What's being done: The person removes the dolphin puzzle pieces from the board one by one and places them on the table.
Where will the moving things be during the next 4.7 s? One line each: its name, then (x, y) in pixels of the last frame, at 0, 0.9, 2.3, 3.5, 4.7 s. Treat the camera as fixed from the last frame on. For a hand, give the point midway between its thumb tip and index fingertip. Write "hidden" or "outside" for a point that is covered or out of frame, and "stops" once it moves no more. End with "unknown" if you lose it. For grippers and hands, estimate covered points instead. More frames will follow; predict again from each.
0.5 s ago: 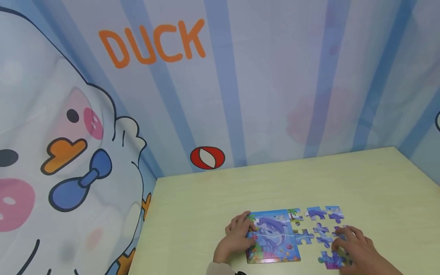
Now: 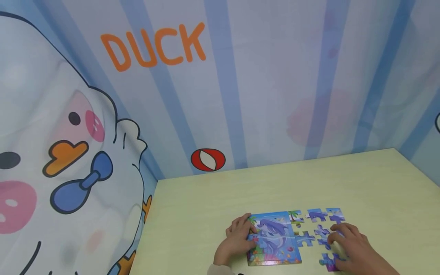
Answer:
right hand: (319, 244) (290, 231) (265, 243) (257, 239) (260, 239)

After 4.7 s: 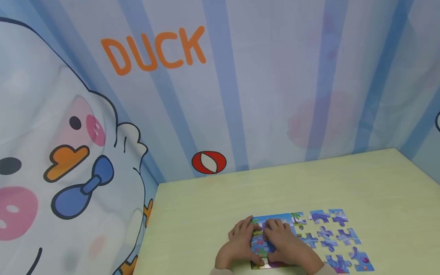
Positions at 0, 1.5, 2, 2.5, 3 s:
corner puzzle piece with coral and seaweed: (261, 253) (280, 256) (288, 254) (294, 253) (305, 258)
right hand: (263, 242) (280, 247) (287, 245) (292, 245) (302, 250)

